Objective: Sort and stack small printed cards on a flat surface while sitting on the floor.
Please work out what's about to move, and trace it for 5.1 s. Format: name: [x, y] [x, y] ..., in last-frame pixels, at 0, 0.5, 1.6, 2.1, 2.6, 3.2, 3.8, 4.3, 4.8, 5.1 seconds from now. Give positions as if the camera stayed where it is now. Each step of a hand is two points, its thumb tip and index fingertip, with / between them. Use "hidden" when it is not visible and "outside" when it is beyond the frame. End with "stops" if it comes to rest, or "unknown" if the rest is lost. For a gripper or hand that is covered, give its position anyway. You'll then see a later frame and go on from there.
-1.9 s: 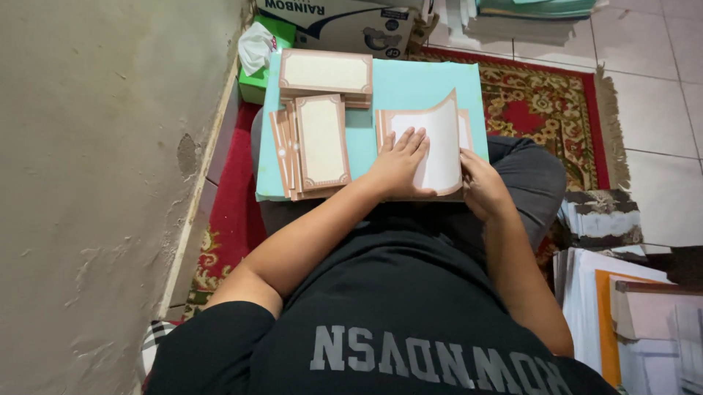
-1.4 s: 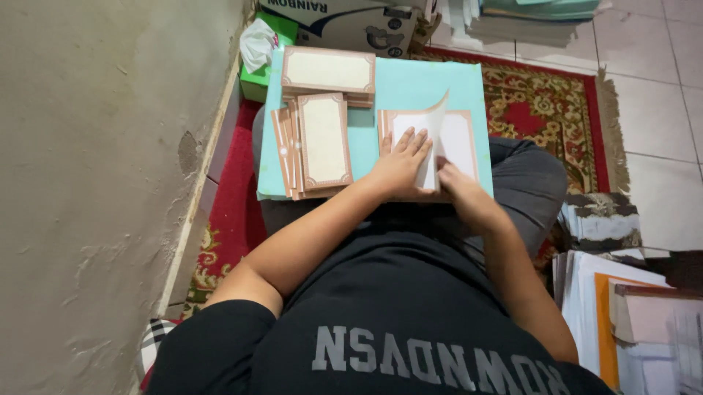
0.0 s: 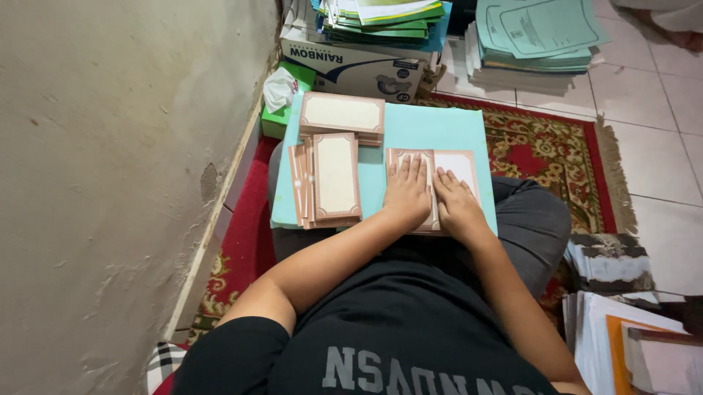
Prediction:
right hand: [442, 202]/[432, 175] [437, 189]/[432, 162] [439, 204]/[429, 176] [435, 176]/[427, 153] [441, 209]/[434, 178] [444, 216]/[437, 182] [440, 206]/[434, 174] [437, 195]/[427, 167] [441, 222]/[432, 191] [439, 193]/[427, 163]

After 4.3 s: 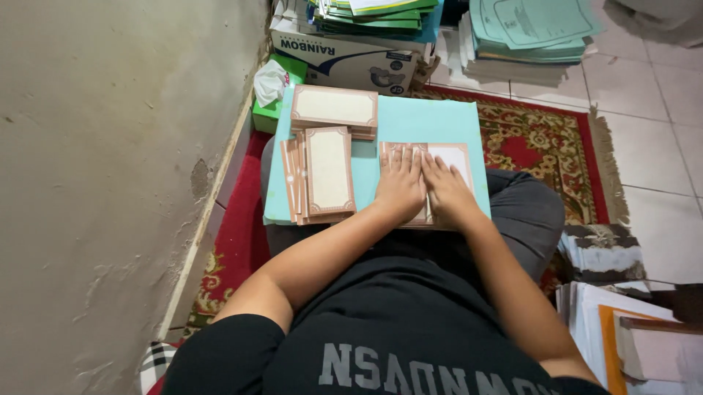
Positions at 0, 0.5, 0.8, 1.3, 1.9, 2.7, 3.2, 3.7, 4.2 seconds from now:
right hand: [431, 189]/[421, 160] [436, 216]/[426, 185] [434, 187]/[421, 157] [438, 217]/[433, 182] [434, 221]/[432, 189] [436, 213]/[433, 182] [432, 181]/[425, 154] [437, 211]/[433, 179] [436, 197]/[431, 167]

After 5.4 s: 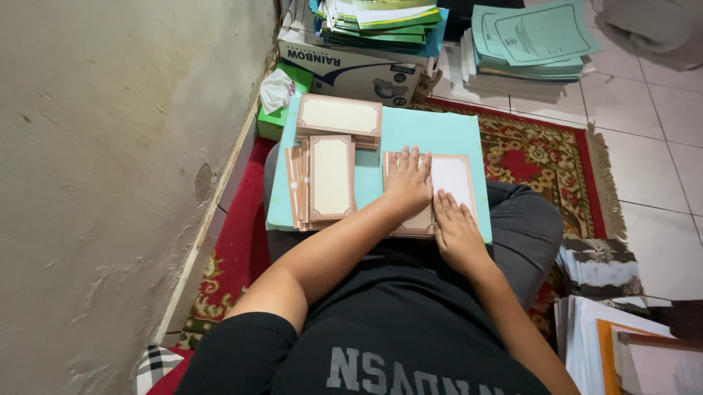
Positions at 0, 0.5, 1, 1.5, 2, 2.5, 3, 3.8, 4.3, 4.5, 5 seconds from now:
brown-bordered folding card: [409, 193] [408, 193] [410, 187] [407, 186] [401, 181] [332, 176] [324, 180] stops
brown-bordered folding card: [448, 181] [448, 181] [448, 181] [448, 181] [448, 181] [448, 181] [448, 181] [448, 181] [431, 192] [425, 191] [422, 191]
left hand: [429, 180]/[428, 156] [428, 179]/[422, 154] [443, 235]/[450, 206] [422, 244]/[440, 222] [409, 221]/[431, 212] [357, 224]/[374, 209] [419, 210]/[430, 197] [440, 217]/[442, 188] [441, 220]/[435, 187] [434, 205]/[435, 183] [442, 182]/[437, 184]
right hand: [435, 227]/[434, 196] [434, 198]/[430, 171] [456, 175]/[452, 157] [451, 174]/[448, 164] [449, 172]/[445, 166] [446, 173]/[442, 168] [446, 176]/[441, 172] [464, 201]/[475, 192] [469, 197]/[478, 186] [456, 211]/[453, 180] [450, 210]/[441, 184]

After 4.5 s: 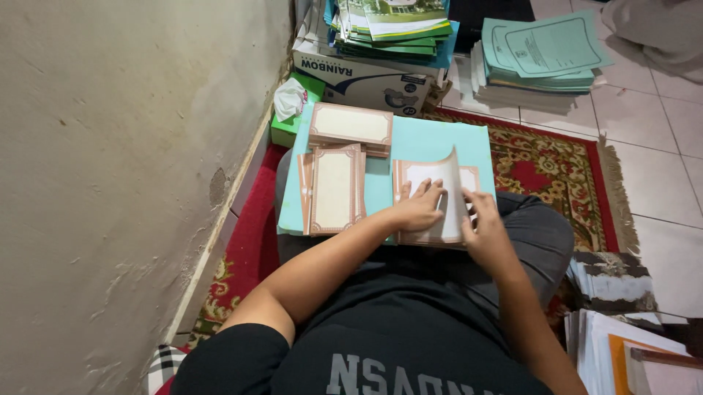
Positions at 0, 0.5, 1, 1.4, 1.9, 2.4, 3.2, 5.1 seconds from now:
left hand: [444, 214]/[445, 192] [452, 192]/[447, 194] [448, 193]/[450, 191] [449, 190]/[446, 195] [436, 205]/[439, 202] [449, 239]/[445, 190] [447, 236]/[444, 191] [423, 208]/[436, 187]
right hand: [466, 220]/[464, 190] [460, 220]/[452, 194] [455, 218]/[451, 193] [459, 216]/[454, 191] [469, 205]/[466, 198] [468, 216]/[485, 201] [487, 209]/[487, 199] [435, 221]/[430, 209]

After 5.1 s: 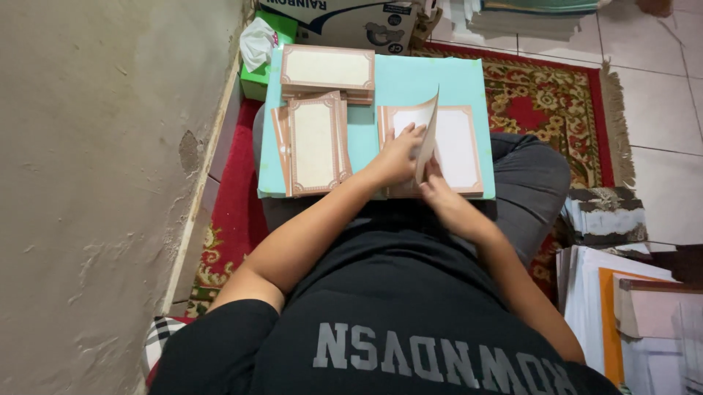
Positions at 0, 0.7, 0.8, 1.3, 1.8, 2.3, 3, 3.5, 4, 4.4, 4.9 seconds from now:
brown-bordered folding card: [417, 145] [405, 150] stops
left hand: [411, 159]/[424, 135] [424, 144]/[431, 120] [423, 144]/[428, 118] [418, 142]/[413, 113] stops
right hand: [423, 173]/[417, 160] [423, 199]/[415, 170] [434, 191]/[423, 163] [431, 158]/[423, 131] [430, 142]/[420, 114] [433, 159]/[422, 131] [436, 161]/[429, 130] [435, 149]/[430, 118] [430, 146]/[422, 117] [435, 163]/[427, 131] [433, 154]/[427, 121]

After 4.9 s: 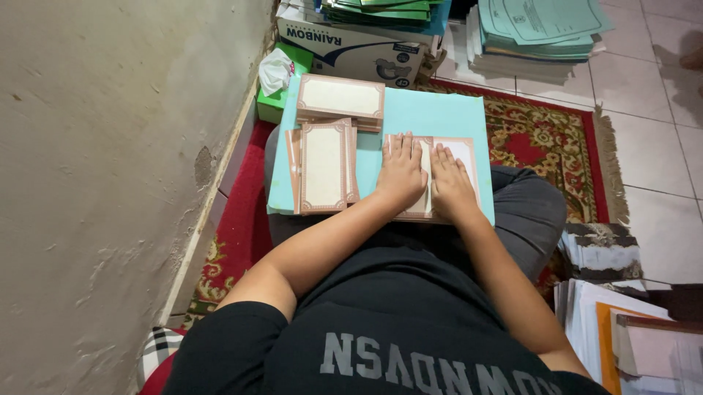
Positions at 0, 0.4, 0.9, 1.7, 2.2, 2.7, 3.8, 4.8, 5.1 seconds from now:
brown-bordered folding card: [409, 177] [409, 177] [409, 177] [408, 177] [409, 177] [411, 178] [410, 177] [409, 168] [327, 152]
left hand: [422, 171]/[418, 144] [422, 172]/[417, 144] [421, 171]/[417, 144] [421, 171]/[418, 144] [429, 169]/[431, 149] [430, 161]/[434, 139] [428, 164]/[429, 139] [409, 194]/[436, 177] [334, 195]/[350, 174]
right hand: [436, 182]/[431, 150] [437, 178]/[432, 146] [438, 184]/[434, 153] [440, 203]/[435, 169] [438, 181]/[432, 150] [440, 206]/[435, 172] [441, 214]/[435, 178] [456, 161]/[455, 143] [452, 162]/[451, 146]

